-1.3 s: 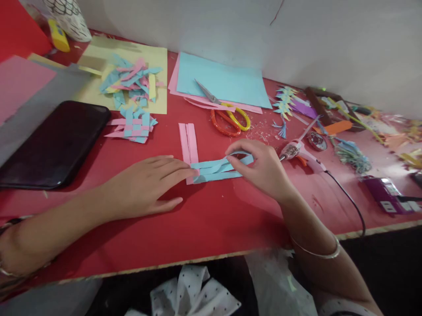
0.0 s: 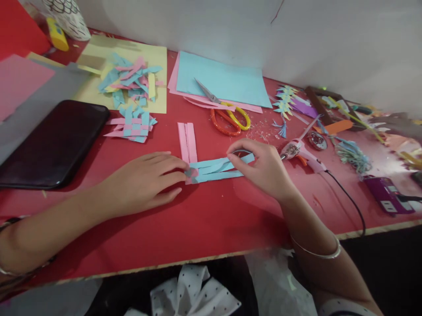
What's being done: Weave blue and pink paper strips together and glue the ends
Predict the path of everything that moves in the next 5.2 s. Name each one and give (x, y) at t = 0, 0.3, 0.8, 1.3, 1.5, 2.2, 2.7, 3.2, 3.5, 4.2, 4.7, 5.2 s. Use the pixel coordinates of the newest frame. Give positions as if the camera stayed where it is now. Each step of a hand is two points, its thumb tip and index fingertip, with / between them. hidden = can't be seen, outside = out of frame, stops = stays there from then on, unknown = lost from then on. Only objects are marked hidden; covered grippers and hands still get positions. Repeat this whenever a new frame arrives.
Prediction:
left hand: (178, 185)/(187, 182) (169, 170)/(171, 178) (170, 165)/(167, 169) (175, 170)/(168, 172) (174, 172)/(168, 176) (176, 176)/(192, 158) (171, 170)/(186, 162) (177, 175)/(187, 164) (177, 173)/(185, 165) (175, 172)/(185, 166) (176, 174)/(185, 170) (176, 175)/(186, 171)
right hand: (232, 156)/(229, 160) (231, 157)/(228, 161) (231, 158)/(227, 162) (231, 158)/(228, 163) (231, 158)/(227, 162) (230, 159)/(226, 163) (229, 159)/(226, 164) stops

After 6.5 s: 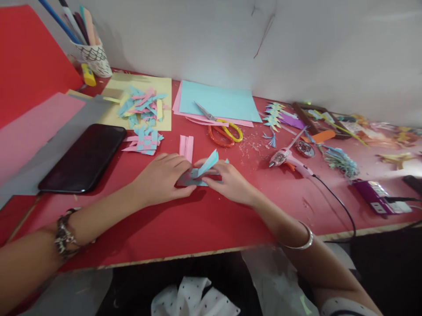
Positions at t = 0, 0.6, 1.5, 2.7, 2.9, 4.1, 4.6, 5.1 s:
blue and pink paper weave: (196, 175) (198, 176) (185, 175) (185, 177) (185, 176) (183, 176) stops
left hand: (192, 184)/(186, 178) (193, 171)/(187, 178) (190, 170)/(181, 179) (184, 158)/(190, 167) (186, 159)/(189, 169) (188, 163)/(188, 172) (185, 161)/(188, 170) (185, 159)/(187, 168)
right hand: (205, 179)/(194, 171) (210, 177)/(195, 172) (191, 162)/(173, 153) (209, 178)/(212, 181) (204, 175)/(207, 178) (203, 129)/(192, 126) (213, 125)/(209, 127) (214, 130)/(214, 129)

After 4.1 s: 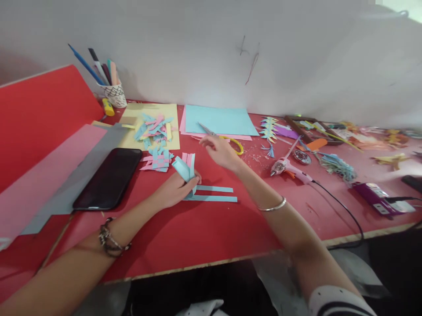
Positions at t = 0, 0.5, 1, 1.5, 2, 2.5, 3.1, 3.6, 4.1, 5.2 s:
folded pink paper strip: (200, 139) (207, 137) (212, 138) (209, 137) (200, 163) (205, 151) (205, 177) (208, 173) (205, 173) (188, 197)
right hand: (209, 146)/(199, 144) (216, 141)/(212, 143) (218, 145)/(217, 145) (220, 143)/(215, 143) (202, 170)/(197, 167) (207, 153)/(212, 159) (207, 179)/(204, 185) (207, 185)/(200, 186) (207, 185)/(206, 188) (201, 224)/(193, 226)

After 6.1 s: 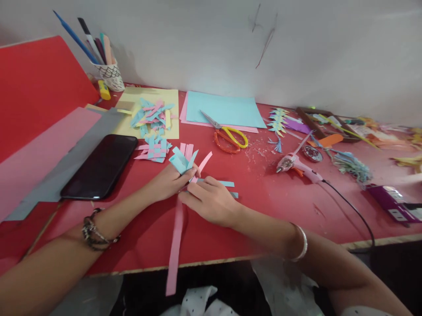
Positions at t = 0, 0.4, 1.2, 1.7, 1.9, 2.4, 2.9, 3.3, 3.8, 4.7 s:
blue and pink paper weave: (187, 169) (188, 174) (190, 179) (190, 180) (189, 180) (188, 181) (189, 181) (189, 182) (192, 183) (194, 184)
folded pink paper strip: (179, 211) (172, 200) (189, 209) (194, 208) (191, 207) (188, 209) stops
left hand: (197, 168)/(198, 178) (194, 163)/(197, 175) (193, 163)/(198, 170) (191, 161)/(198, 167) (191, 162)/(198, 168) (193, 163)/(200, 168) (194, 164)/(200, 169) (194, 165)/(200, 170) (201, 171)/(200, 182) (193, 165)/(198, 182)
right hand: (187, 193)/(185, 197) (189, 187)/(184, 187) (201, 197)/(198, 199) (202, 200)/(199, 205) (198, 201)/(194, 202) (197, 200)/(194, 203) (195, 200)/(193, 204) (193, 201)/(189, 202) (215, 191)/(205, 199) (236, 174)/(226, 180)

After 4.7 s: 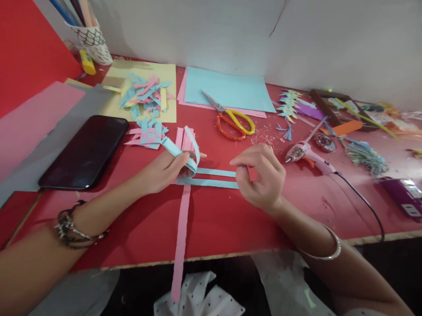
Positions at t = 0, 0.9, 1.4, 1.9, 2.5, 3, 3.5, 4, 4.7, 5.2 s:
blue and pink paper weave: (193, 174) (193, 173) (189, 172) (184, 173) stops
folded pink paper strip: (185, 204) (183, 208) (210, 201) (204, 152) (193, 152) (190, 160) stops
left hand: (192, 153)/(197, 172) (188, 144)/(200, 160) (186, 142)/(199, 159) (184, 142)/(188, 160) (184, 142)/(187, 160) (183, 142)/(187, 160) (188, 143)/(191, 163) stops
right hand: (242, 164)/(231, 171) (198, 200)/(188, 199) (192, 188)/(188, 193) (195, 167)/(200, 168) (195, 171)/(202, 170) (198, 161)/(207, 155) (183, 194)/(194, 170) (186, 187)/(193, 173) (187, 187)/(189, 181) (188, 184)/(190, 182)

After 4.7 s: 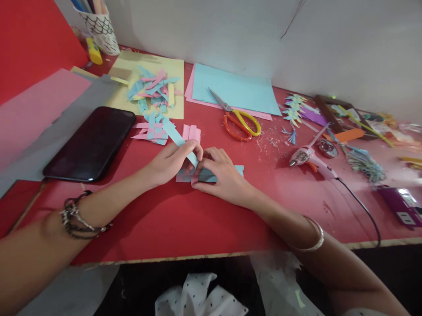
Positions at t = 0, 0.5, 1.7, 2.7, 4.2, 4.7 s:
blue and pink paper weave: (190, 171) (191, 171) (195, 170) (196, 171) (195, 167) (200, 160)
folded pink paper strip: (197, 160) (198, 158) (202, 153) (200, 154) (199, 151) (200, 146)
left hand: (196, 142)/(198, 161) (196, 141)/(198, 161) (191, 177)/(193, 161) (192, 177)/(189, 168) (189, 184)/(190, 169) (188, 159)/(184, 165)
right hand: (193, 185)/(195, 179) (194, 182)/(196, 180) (196, 186)/(199, 171) (199, 183)/(200, 175) (203, 177)/(200, 179) (208, 167)/(204, 167)

